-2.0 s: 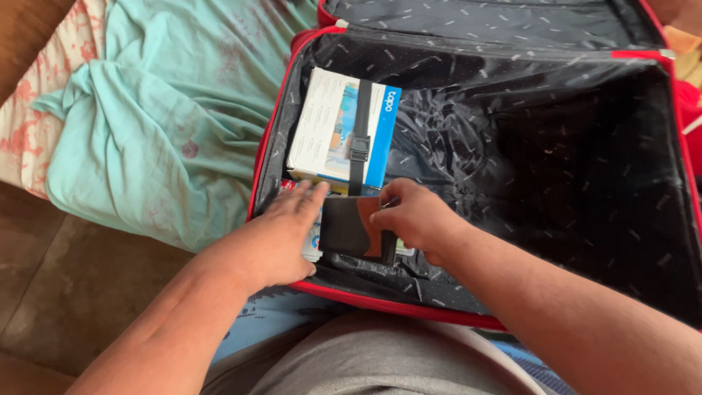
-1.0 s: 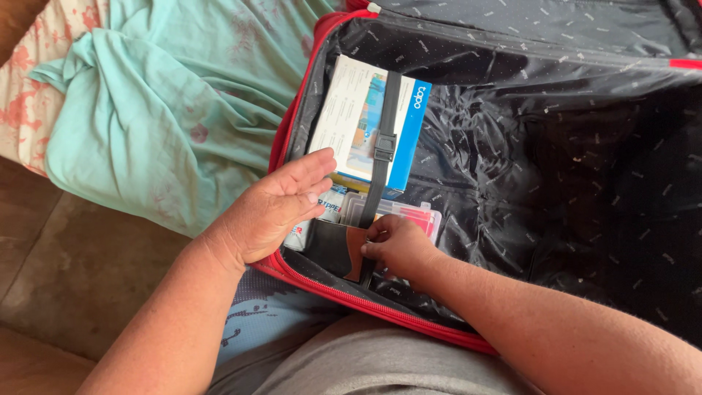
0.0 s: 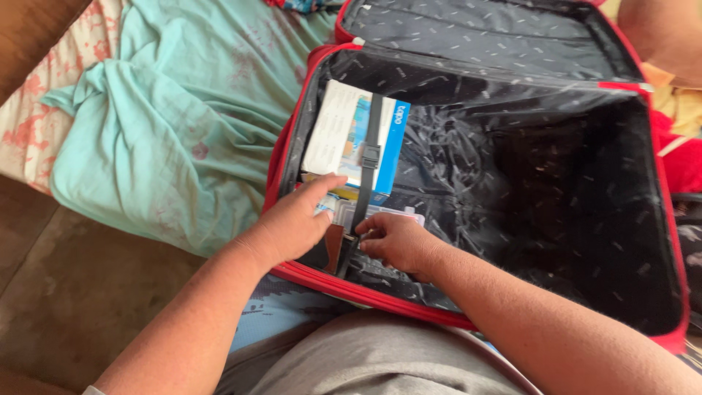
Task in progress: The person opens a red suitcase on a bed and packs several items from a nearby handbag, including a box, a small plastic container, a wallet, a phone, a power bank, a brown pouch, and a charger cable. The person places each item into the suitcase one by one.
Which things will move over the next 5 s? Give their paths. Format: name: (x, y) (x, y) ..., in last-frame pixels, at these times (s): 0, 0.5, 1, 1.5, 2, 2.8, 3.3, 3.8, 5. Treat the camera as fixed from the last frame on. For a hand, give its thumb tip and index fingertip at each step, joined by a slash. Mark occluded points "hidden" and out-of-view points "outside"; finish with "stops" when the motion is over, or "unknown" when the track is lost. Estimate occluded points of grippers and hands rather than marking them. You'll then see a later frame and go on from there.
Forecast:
black smartphone: hidden outside outside outside outside outside outside (496, 243) (466, 197)
left hand: (327, 215)/(339, 181) (410, 249)/(427, 204) (590, 320)/(647, 260) (582, 316)/(619, 251) (578, 329)/(599, 268) (555, 315)/(574, 255) (606, 314)/(603, 245) (478, 236)/(507, 228) (385, 169)/(368, 147)
right hand: (361, 249)/(357, 237) (491, 282)/(488, 254) (655, 341)/(664, 314) outside outside outside outside (544, 367)/(555, 346) (494, 230)/(477, 208)

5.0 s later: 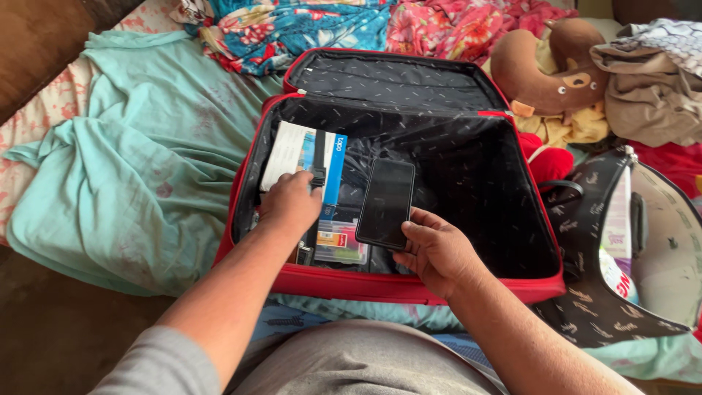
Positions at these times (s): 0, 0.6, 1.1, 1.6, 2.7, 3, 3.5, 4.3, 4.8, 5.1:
black smartphone: (386, 203) (354, 177) (345, 172) (326, 175) (292, 147) stops
black strap with buckle: (317, 177) (316, 169) (313, 163) (311, 155) (320, 161) (318, 165) stops
left hand: (322, 189)/(308, 173) (323, 181)/(304, 177) (318, 176)/(294, 172) (312, 158)/(306, 158) (309, 186)/(299, 160) (306, 182)/(294, 155) (307, 182)/(293, 149) (300, 189)/(283, 148) (298, 187)/(274, 151) (298, 186)/(276, 147)
right hand: (406, 223)/(394, 210) (371, 191)/(368, 182) (364, 187)/(361, 180) (348, 188)/(344, 181) (321, 171)/(327, 156) (318, 174)/(323, 157) (319, 193)/(322, 174) (382, 254)/(379, 236) stops

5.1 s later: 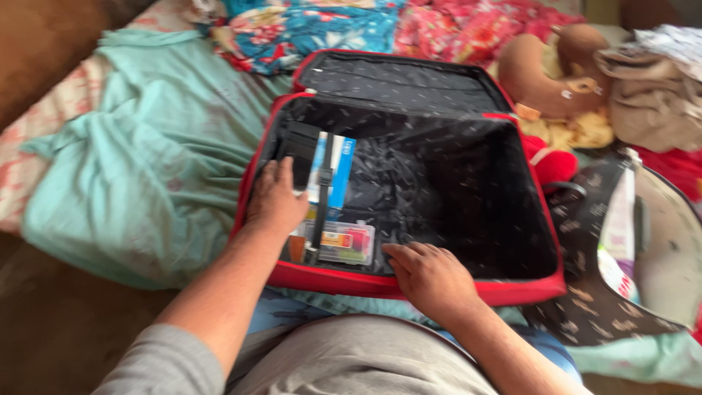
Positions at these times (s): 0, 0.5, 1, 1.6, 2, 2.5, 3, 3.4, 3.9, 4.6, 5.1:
plain black wallet: (642, 225) (642, 225) (642, 225) (642, 225) (642, 225) (642, 225) (642, 225) (642, 225) (642, 225) (642, 225) (644, 201)
black patterned handbag: (620, 250) (620, 250) (620, 250) (620, 250) (620, 250) (620, 250) (607, 229) (597, 231) (602, 232) (599, 229) (590, 234)
left hand: (306, 193)/(284, 154) (309, 186)/(280, 148) (311, 183)/(272, 142) (312, 195)/(271, 147) (382, 258)/(384, 227) (417, 260)/(432, 196) (452, 267)/(476, 209) (451, 269)/(473, 212) (471, 277)/(504, 226) (538, 284)/(569, 265) (538, 288)/(570, 259)
right hand: (393, 262)/(389, 247) (391, 262)/(389, 246) (390, 268)/(386, 249) (394, 264)/(389, 246) (398, 266)/(392, 248) (440, 261)/(442, 234) (566, 263)/(591, 233) (545, 296)/(580, 265) (549, 304)/(577, 271) (570, 298)/(567, 285) (627, 209)/(646, 195)

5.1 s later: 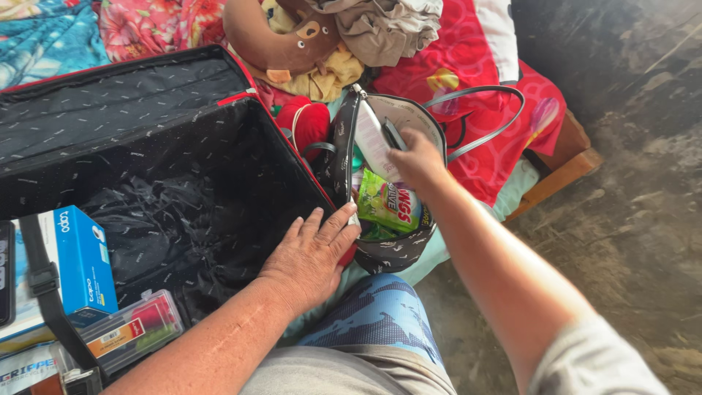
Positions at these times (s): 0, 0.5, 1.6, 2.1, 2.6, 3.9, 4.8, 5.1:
plain black wallet: (395, 138) (408, 134) (117, 314) (95, 293) (114, 304) (73, 307) outside outside
left hand: (341, 266)/(354, 223) (341, 276)/(357, 226) (116, 307)/(108, 263) (30, 314)/(35, 295) (71, 331)/(84, 320) outside outside outside
right hand: (387, 151)/(398, 130) (407, 137)/(408, 130) (154, 287)/(149, 259) (131, 266)/(133, 248) (140, 275)/(144, 266) (122, 278)/(118, 265) (39, 330)/(46, 304) (49, 361)/(44, 353)

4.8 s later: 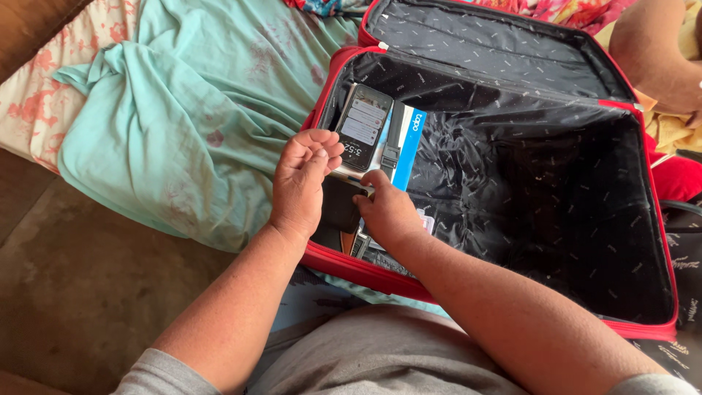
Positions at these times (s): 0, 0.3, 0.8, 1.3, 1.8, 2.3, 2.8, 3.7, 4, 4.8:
plain black wallet: (340, 205) (297, 182) stops
brown zippered pouch: hidden hidden hidden hidden hidden outside outside (458, 213) (441, 207) (428, 185)
black strap with buckle: (389, 158) (389, 158) (389, 158) (389, 158) (389, 158) (389, 158) (389, 158) (389, 158) (374, 144) (370, 132)
left hand: (322, 152)/(328, 138) (335, 154)/(342, 143) (349, 180)/(355, 171) (543, 288)/(572, 281) (600, 352)/(689, 309) (555, 330)/(618, 281) (515, 251)/(529, 182) (358, 188)/(358, 182) (353, 194)/(348, 188) (354, 200)/(343, 207)
right hand: (358, 201)/(367, 184) (351, 227)/(348, 218) (369, 247)/(355, 223) outside (693, 279)/(674, 269) outside outside (499, 195)/(490, 185) (479, 198)/(469, 190) (465, 199)/(457, 194)

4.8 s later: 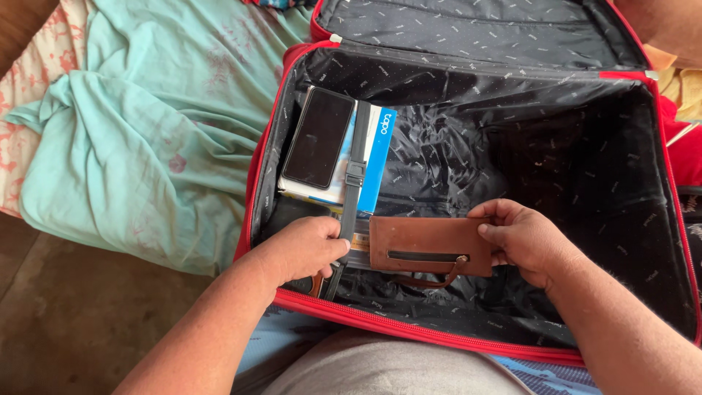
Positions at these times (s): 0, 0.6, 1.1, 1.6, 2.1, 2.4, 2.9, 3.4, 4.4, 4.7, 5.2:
brown zippered pouch: (430, 246) (394, 258) (379, 257) (384, 266) (408, 333) stops
left hand: (347, 246)/(336, 254) (345, 241)/(338, 254) (337, 231)/(340, 230) (333, 213)/(338, 212) (375, 282)/(410, 218) (382, 287)/(407, 210) (380, 288)/(400, 203) (485, 303)/(516, 212) (465, 301)/(493, 218) (470, 302)/(490, 216) (466, 290)/(459, 203)
right hand: (480, 227)/(470, 220) (445, 246)/(436, 236) (419, 252)/(413, 235) (430, 255)/(423, 237) (426, 283)/(393, 237) (426, 297)/(401, 236) (443, 301)/(436, 233) (494, 335)/(518, 277) (511, 347)/(521, 300) (515, 350)/(521, 306) (532, 342)/(535, 300)

